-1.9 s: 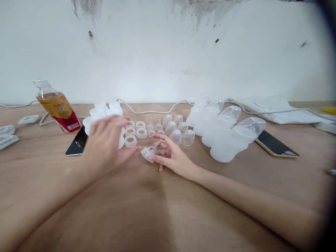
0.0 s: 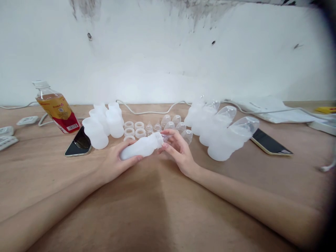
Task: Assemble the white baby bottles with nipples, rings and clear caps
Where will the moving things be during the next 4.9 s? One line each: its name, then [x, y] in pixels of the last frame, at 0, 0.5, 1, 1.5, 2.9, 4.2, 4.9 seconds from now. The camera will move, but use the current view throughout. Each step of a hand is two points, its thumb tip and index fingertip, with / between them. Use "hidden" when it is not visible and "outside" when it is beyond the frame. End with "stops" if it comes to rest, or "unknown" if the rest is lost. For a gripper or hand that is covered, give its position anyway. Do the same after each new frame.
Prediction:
white baby bottle: [140, 148] [139, 154] [139, 153] [140, 156] [138, 160] [132, 146] [134, 148]
screw ring with nipple: [160, 140] [157, 148] [157, 148] [156, 150] [156, 155] [147, 135] [150, 140]
clear dome cap: [187, 137] [187, 137] [187, 137] [187, 137] [187, 137] [172, 126] [160, 135]
left hand: [141, 155]/[140, 147] [139, 161]/[138, 149] [140, 162]/[139, 144] [142, 164]/[141, 146] [142, 168]/[146, 146] [135, 151]/[133, 136] [137, 154]/[136, 139]
right hand: [163, 144]/[162, 135] [155, 159]/[154, 138] [154, 159]/[153, 143] [153, 161]/[152, 145] [152, 166]/[149, 149] [179, 128]/[177, 121] [167, 135]/[159, 126]

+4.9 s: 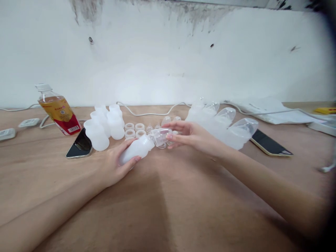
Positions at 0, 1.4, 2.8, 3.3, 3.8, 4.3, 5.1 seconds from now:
white baby bottle: [135, 150] [140, 153] [187, 122] stops
screw ring with nipple: [151, 141] [157, 139] hidden [193, 110] stops
clear dome cap: [161, 137] [164, 136] hidden [197, 105] stops
translucent screw ring: [130, 141] [130, 141] [130, 141] [130, 141] [130, 141] [130, 141] [138, 150]
left hand: [138, 156]/[137, 140] [141, 161]/[141, 140] [142, 163]/[150, 149] [146, 185]/[151, 153] [146, 183]/[151, 153] unknown
right hand: [167, 136]/[160, 128] [166, 141]/[159, 126] [188, 107]/[191, 102] [155, 181]/[148, 154] [155, 179]/[148, 156] [154, 179]/[147, 156] [160, 145]/[158, 140]

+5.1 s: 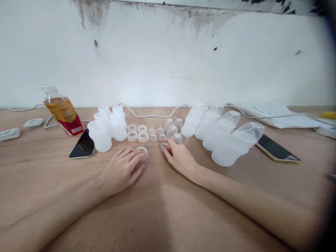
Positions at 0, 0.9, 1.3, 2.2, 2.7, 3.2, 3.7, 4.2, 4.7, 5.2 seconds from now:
translucent screw ring: [141, 153] [140, 156] [142, 157] [146, 157] [150, 161] [150, 165] [150, 160] [149, 156] stops
clear silicone nipple: [164, 146] [157, 161] [157, 152] [147, 156] [150, 159] [150, 164] [150, 156] [149, 154] stops
left hand: [142, 165]/[146, 153] [141, 163]/[139, 150] [141, 164]/[142, 147] [149, 163]/[148, 149] [148, 161]/[147, 158] [146, 162]/[146, 164] [145, 162]/[144, 161] [143, 160]/[144, 159] [144, 158]/[144, 157] [146, 157]/[146, 155]
right hand: [163, 148]/[160, 142] [157, 165]/[154, 158] [159, 157]/[156, 146] [158, 164]/[147, 152] [153, 160]/[150, 159] [153, 164]/[152, 166] [155, 161]/[150, 157] [153, 161]/[149, 156] [153, 160]/[149, 153] [151, 159]/[148, 153]

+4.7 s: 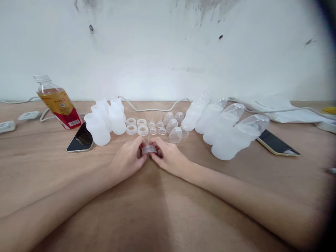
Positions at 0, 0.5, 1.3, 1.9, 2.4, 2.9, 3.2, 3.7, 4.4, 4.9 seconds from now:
left hand: [144, 152]/[144, 150] [146, 151]/[146, 148] [147, 150]/[148, 148] [147, 151]/[147, 148] [147, 152]/[147, 148] [149, 154]/[151, 150] [148, 155]/[151, 153] [144, 153]/[147, 150] [143, 151]/[144, 150] [143, 151]/[143, 151]

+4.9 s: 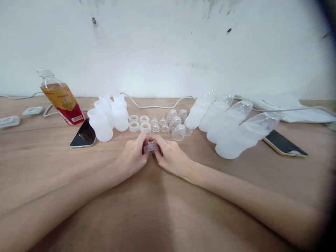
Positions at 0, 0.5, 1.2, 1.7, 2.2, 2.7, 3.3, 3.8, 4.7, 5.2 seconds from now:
translucent screw ring: [151, 147] [154, 146] [155, 148] [154, 149] [153, 147] [153, 147] [162, 144] [161, 144] [165, 139] [166, 137]
clear silicone nipple: [151, 144] [154, 144] [155, 146] [154, 148] [153, 146] [153, 142] [167, 140] [166, 140] [168, 137] [172, 134]
white baby bottle: [100, 126] [100, 126] [100, 126] [100, 126] [100, 126] [100, 126] [101, 124] [105, 122] [143, 142] [146, 146]
left hand: [146, 148]/[146, 148] [153, 144]/[151, 146] [152, 145]/[148, 150] [153, 145]/[148, 150] [152, 146]/[148, 149] [148, 148]/[147, 147] [109, 124]/[88, 104] [113, 127]/[93, 112] [145, 151]/[141, 133] [147, 152]/[149, 136]
right hand: [157, 149]/[148, 141] [158, 142]/[148, 138] [156, 145]/[151, 142] [156, 144]/[152, 145] [157, 145]/[153, 144] [155, 150]/[152, 138] [163, 151]/[162, 132] [162, 152]/[161, 139] [166, 142]/[165, 133] [167, 142]/[168, 130]

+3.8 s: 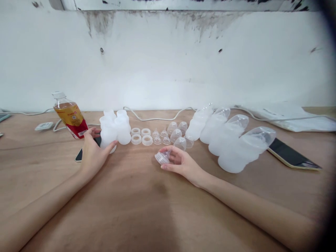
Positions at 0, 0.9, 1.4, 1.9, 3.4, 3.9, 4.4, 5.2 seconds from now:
translucent screw ring: [161, 158] [165, 154] [166, 152] [164, 158] [164, 158] [163, 159] [163, 159] [152, 141]
clear silicone nipple: [166, 155] [168, 152] [171, 148] [171, 158] [171, 159] [171, 160] [171, 159] [157, 137]
white baby bottle: [108, 137] [144, 156] [147, 160] [144, 160] [145, 161] [144, 161] [145, 160] [137, 150]
left hand: [115, 142]/[97, 128] [146, 166]/[142, 148] [148, 167]/[149, 150] [147, 167]/[146, 157] [146, 169]/[146, 150] [145, 169]/[148, 151] [145, 170]/[149, 151] [140, 157]/[135, 146]
right hand: [162, 167]/[161, 153] [166, 157]/[165, 148] [167, 158]/[168, 145] [162, 168]/[159, 152] [161, 168]/[158, 152] [162, 169]/[158, 153] [161, 169]/[158, 151] [177, 143]/[174, 134]

